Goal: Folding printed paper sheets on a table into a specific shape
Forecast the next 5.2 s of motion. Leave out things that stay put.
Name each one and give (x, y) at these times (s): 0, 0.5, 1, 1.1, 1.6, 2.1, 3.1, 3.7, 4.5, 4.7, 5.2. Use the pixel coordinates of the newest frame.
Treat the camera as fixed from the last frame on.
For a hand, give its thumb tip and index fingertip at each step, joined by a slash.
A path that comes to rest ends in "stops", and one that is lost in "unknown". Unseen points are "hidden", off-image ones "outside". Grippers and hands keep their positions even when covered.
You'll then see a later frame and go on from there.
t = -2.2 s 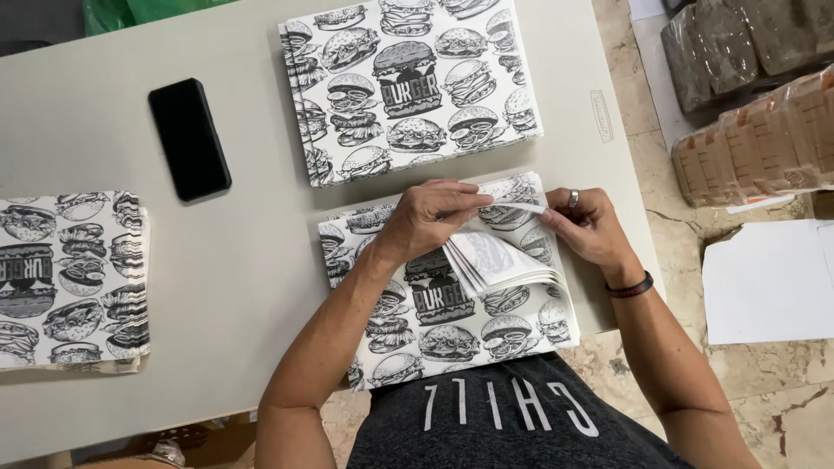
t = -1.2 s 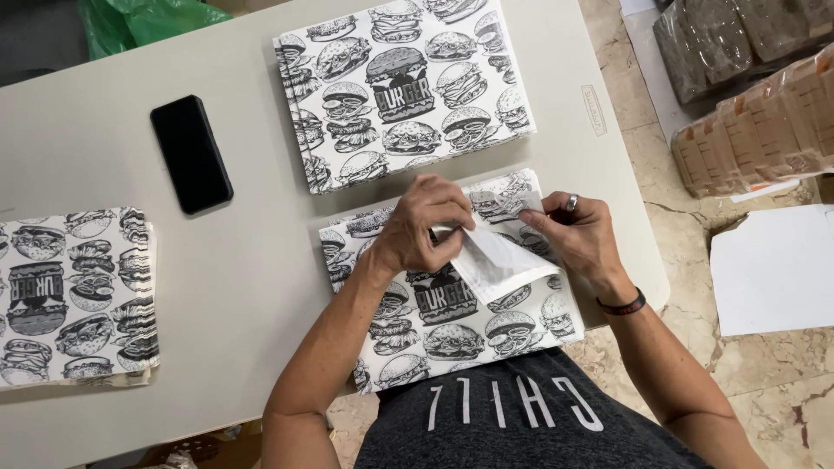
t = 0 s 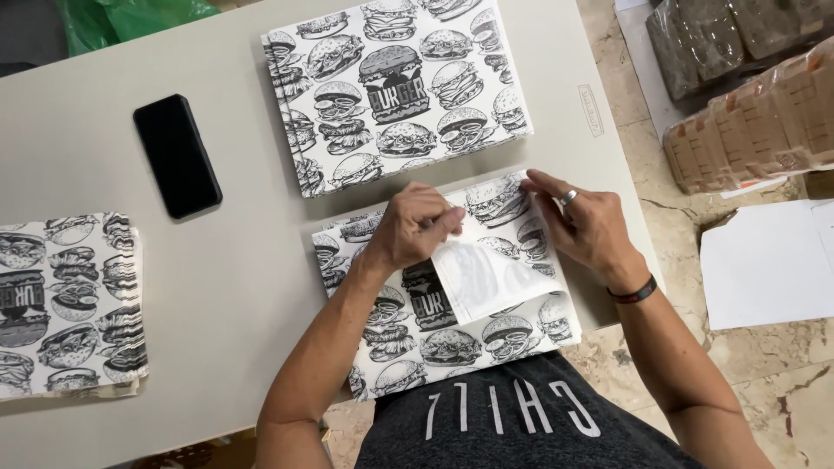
left hand: (463, 212)/(446, 241) (472, 235)/(456, 234) (475, 235)/(470, 229) (475, 234)/(472, 229) (479, 231)/(449, 242) (479, 237)/(483, 203) (473, 231)/(465, 200) (478, 225)/(465, 214) (479, 225)/(455, 232) (476, 233)/(462, 205) (473, 216)/(448, 230)
right hand: (537, 198)/(525, 175) (533, 207)/(514, 191) (551, 189)/(539, 171) (549, 189)/(536, 174) (541, 195)/(527, 178) (532, 211)/(520, 191) (554, 191)/(532, 173) (571, 206)/(538, 169) (542, 216)/(516, 186) (570, 202)/(537, 170) (553, 217)/(518, 182)

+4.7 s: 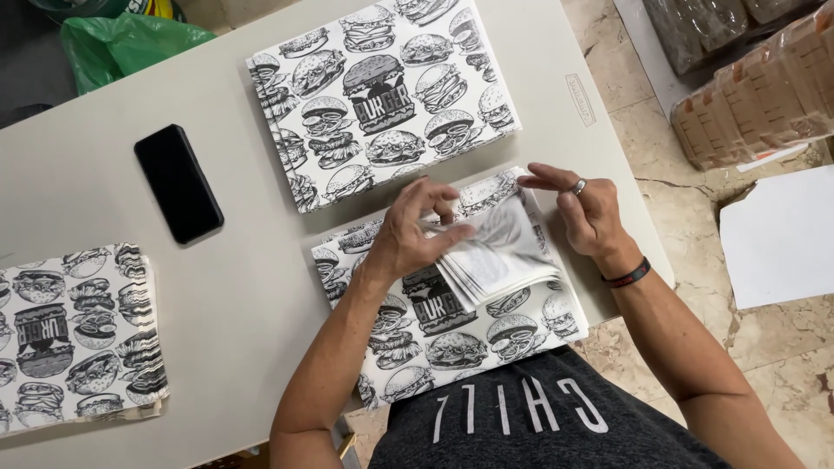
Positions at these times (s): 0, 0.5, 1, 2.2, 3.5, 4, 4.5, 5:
left hand: (472, 234)/(457, 207) (468, 217)/(445, 233) (458, 214)/(450, 211) (461, 210)/(448, 237) (467, 220)/(473, 202) (473, 222)/(482, 211) (459, 234)/(461, 236) (445, 227)/(449, 232)
right hand: (565, 195)/(529, 165) (547, 212)/(510, 180) (567, 190)/(532, 159) (553, 192)/(522, 164) (504, 216)/(526, 221) (507, 226)/(530, 230) (515, 204)/(514, 203) (513, 206)/(515, 209)

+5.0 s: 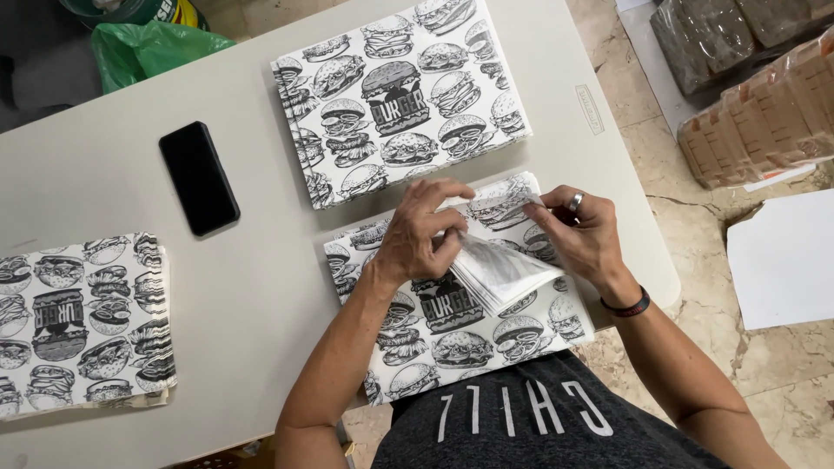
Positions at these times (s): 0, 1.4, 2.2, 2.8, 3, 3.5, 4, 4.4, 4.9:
left hand: (456, 228)/(459, 233) (481, 238)/(469, 227) (465, 236)/(460, 244) (467, 220)/(447, 248) (479, 235)/(459, 244) (483, 236)/(481, 213) (471, 222)/(464, 240) (483, 228)/(465, 233) (477, 219)/(461, 238)
right hand: (523, 209)/(525, 212) (516, 217)/(526, 224) (522, 229)/(524, 237) (541, 202)/(523, 182) (536, 208)/(519, 184) (553, 210)/(525, 177) (559, 199)/(535, 173) (551, 216)/(518, 184) (559, 207)/(531, 176)

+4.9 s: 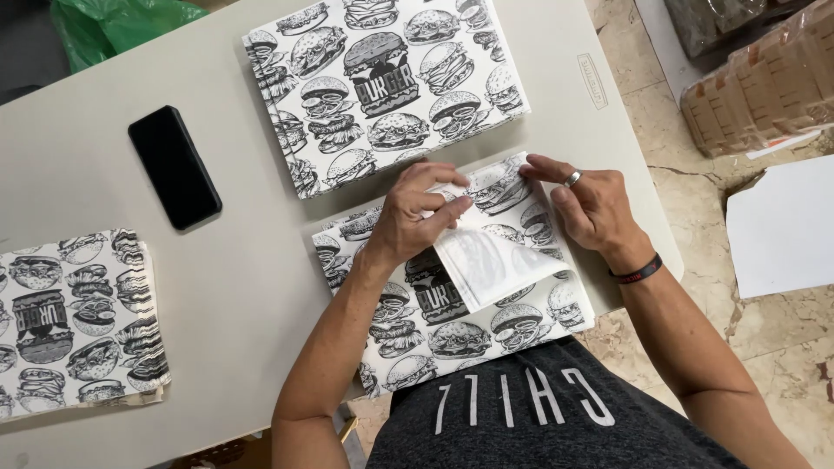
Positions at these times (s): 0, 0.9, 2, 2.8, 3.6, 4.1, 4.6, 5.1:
left hand: (472, 205)/(456, 226) (474, 204)/(446, 219) (472, 200)/(452, 222) (470, 199)/(442, 221) (471, 197)/(449, 216) (468, 198)/(452, 221) (477, 211)/(459, 219) (476, 216)/(469, 213)
right hand: (560, 191)/(529, 158) (560, 211)/(519, 165) (561, 188)/(525, 156) (564, 206)/(523, 161) (556, 202)/(515, 166) (591, 171)/(548, 147) (579, 171)/(541, 150) (573, 173)/(539, 149)

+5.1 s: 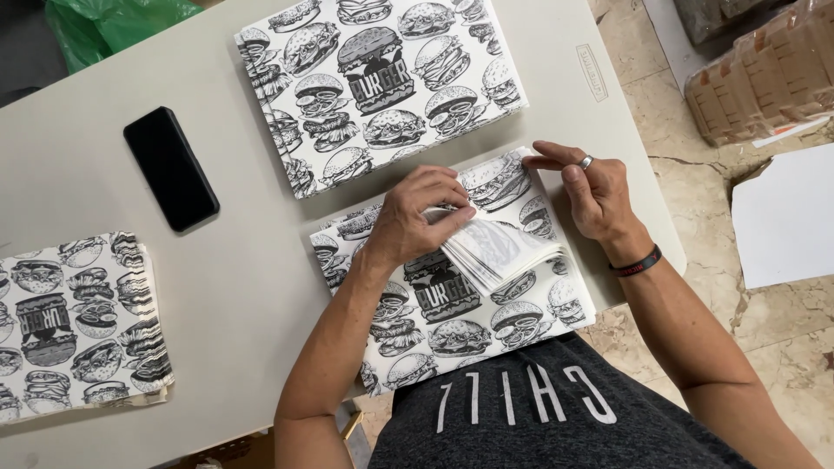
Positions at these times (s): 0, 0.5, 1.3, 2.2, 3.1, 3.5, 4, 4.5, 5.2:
left hand: (474, 213)/(467, 210) (470, 207)/(470, 202) (473, 211)/(470, 176) (469, 206)/(456, 208) (467, 194)/(451, 219) (472, 198)/(449, 213) (470, 201)/(473, 182) (472, 207)/(485, 185) (478, 219)/(476, 219)
right hand: (572, 167)/(538, 144) (564, 167)/(534, 147) (584, 181)/(539, 149) (576, 172)/(533, 142) (566, 172)/(530, 145) (543, 176)/(536, 142) (526, 181)/(528, 184) (518, 192)/(533, 198) (523, 189)/(527, 191)

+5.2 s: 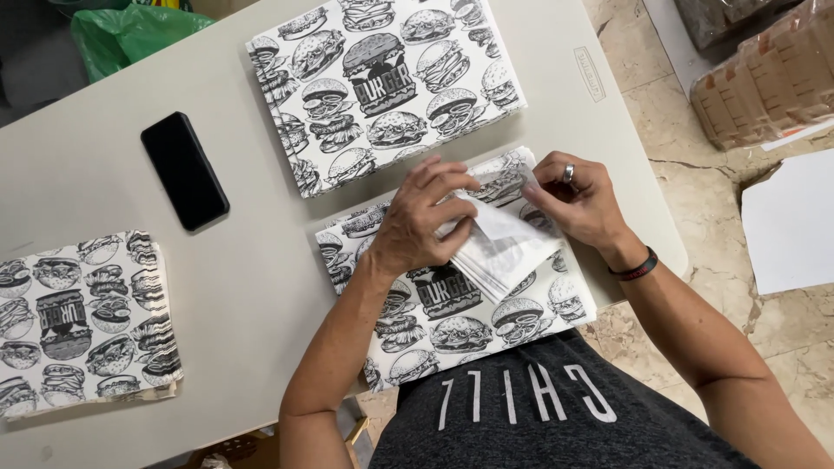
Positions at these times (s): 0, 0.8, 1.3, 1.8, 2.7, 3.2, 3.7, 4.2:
left hand: (477, 218)/(474, 218) (484, 208)/(487, 206) (486, 212)/(489, 186) (450, 192)/(466, 165) (452, 201)/(460, 218) (470, 218)/(452, 226) (463, 221)/(464, 184) (473, 210)/(451, 220)
right hand: (520, 188)/(525, 190) (514, 193)/(532, 198) (515, 205)/(514, 201) (520, 238)/(501, 199) (544, 244)/(518, 208) (526, 198)/(497, 171) (541, 174)/(518, 159) (538, 179)/(517, 145)

